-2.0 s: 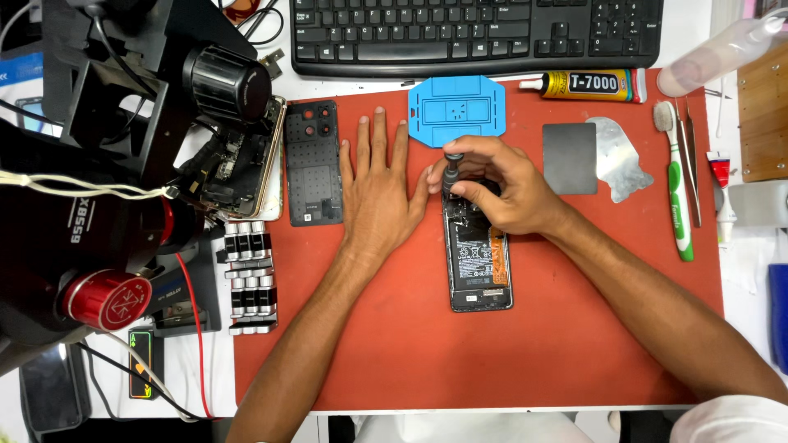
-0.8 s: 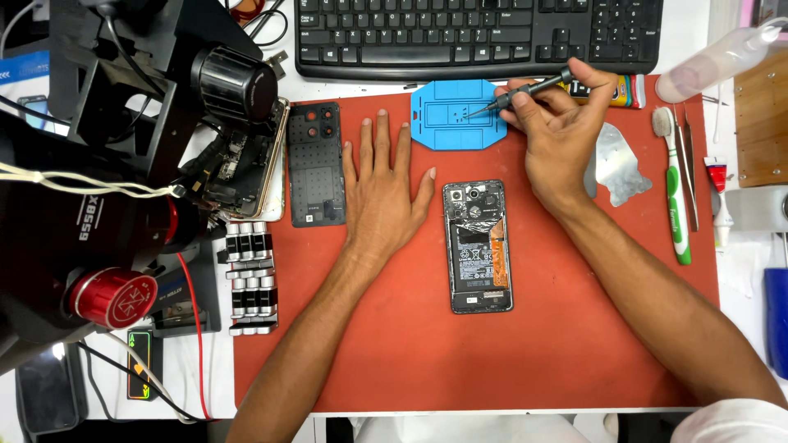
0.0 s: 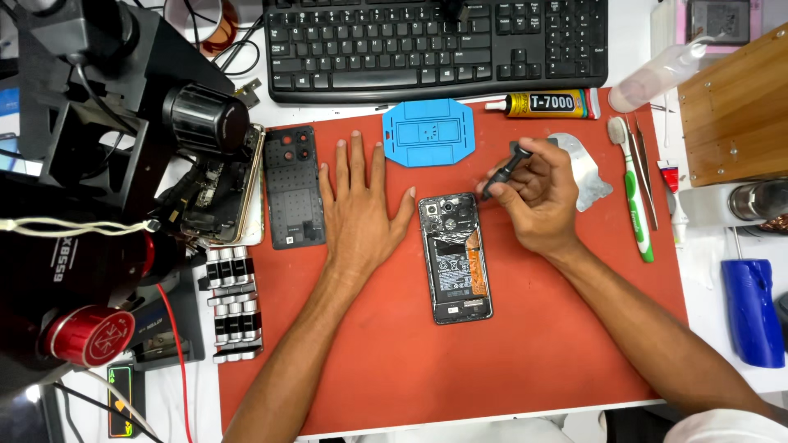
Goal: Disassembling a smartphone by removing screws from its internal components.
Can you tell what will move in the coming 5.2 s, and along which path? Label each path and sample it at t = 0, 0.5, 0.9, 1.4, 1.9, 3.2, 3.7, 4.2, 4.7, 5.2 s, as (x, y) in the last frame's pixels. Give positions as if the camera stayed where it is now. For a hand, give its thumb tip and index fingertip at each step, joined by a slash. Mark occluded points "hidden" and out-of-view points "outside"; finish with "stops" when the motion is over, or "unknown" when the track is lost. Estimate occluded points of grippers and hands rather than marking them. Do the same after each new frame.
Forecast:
dark gray precision screwdriver: (502, 174) (505, 177) (499, 184) (496, 189) (488, 203) (486, 205) (486, 205) (482, 208) (487, 205) (481, 209)
right hand: (493, 183)/(527, 136) (492, 188)/(528, 147) (488, 198)/(514, 157) (484, 206)/(506, 164) (474, 218)/(495, 185) (470, 216)/(493, 192) (474, 219)/(491, 195) (480, 211)/(489, 193) (475, 225)/(500, 190) (481, 213)/(488, 195)

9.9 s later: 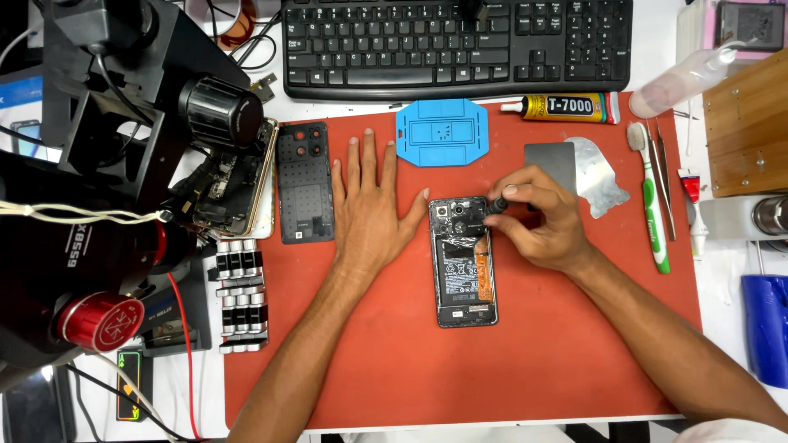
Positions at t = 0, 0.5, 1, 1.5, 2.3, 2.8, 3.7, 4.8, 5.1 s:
dark gray precision screwdriver: (497, 206) (497, 205) (500, 204) (501, 203) (503, 201) (513, 188) (485, 89) (505, 199) (504, 202)
right hand: (490, 221)/(501, 188) (489, 220)/(502, 187) (495, 215)/(509, 185) (500, 214)/(513, 182) (494, 216)/(514, 178) (503, 203)/(533, 157) (478, 90)/(519, 49) (496, 210)/(524, 169) (493, 214)/(517, 175)

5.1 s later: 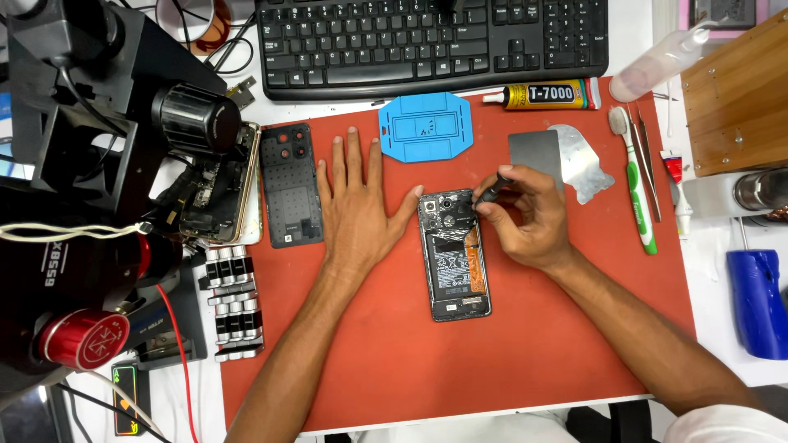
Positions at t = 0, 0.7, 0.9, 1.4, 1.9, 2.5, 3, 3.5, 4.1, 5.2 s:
dark gray precision screwdriver: (490, 193) (485, 214) stops
right hand: (480, 206)/(502, 165) (469, 228)/(493, 202) (475, 228)/(492, 208) (470, 225)/(485, 195) (478, 219)/(484, 200) (475, 220)/(484, 192) (473, 224)/(489, 195) (466, 233)/(485, 195) (469, 225)/(487, 188) (470, 231)/(485, 198)

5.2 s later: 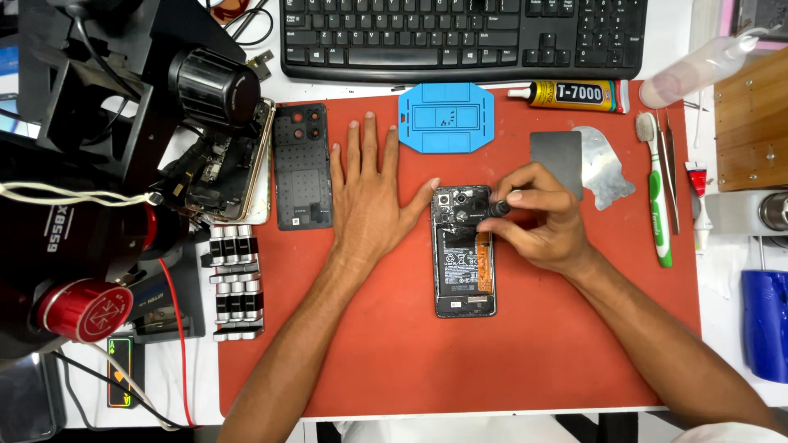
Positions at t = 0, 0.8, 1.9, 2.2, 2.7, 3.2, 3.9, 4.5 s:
right hand: (486, 228)/(505, 196) (497, 214)/(507, 188) (489, 218)/(506, 195) (489, 222)/(505, 192) (489, 224)/(498, 192) (493, 215)/(499, 185) (492, 216)/(514, 184) (492, 220)/(519, 182)

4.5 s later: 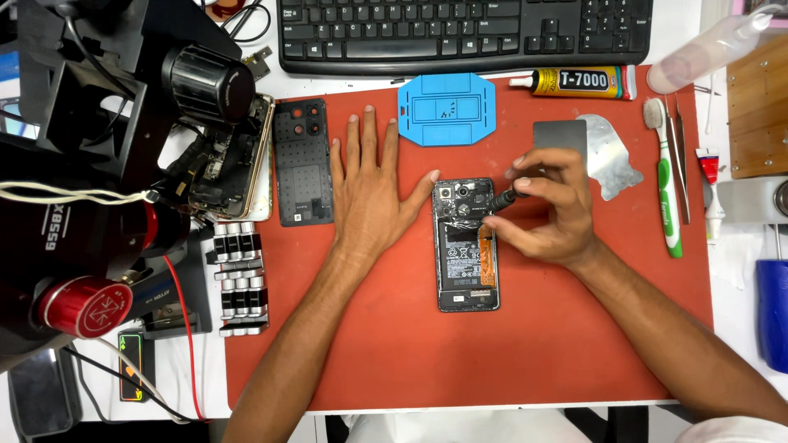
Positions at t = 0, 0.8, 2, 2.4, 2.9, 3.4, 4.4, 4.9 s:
dark gray precision screwdriver: (504, 199) (503, 199) (538, 126) (489, 61) (509, 76) (503, 153) (465, 165) (457, 179)
right hand: (494, 213)/(521, 174) (493, 213)/(512, 180) (520, 137)/(581, 82) (478, 61)/(528, 13) (499, 85)/(549, 35) (497, 162)/(541, 107) (458, 178)/(485, 123) (449, 192)/(462, 145)

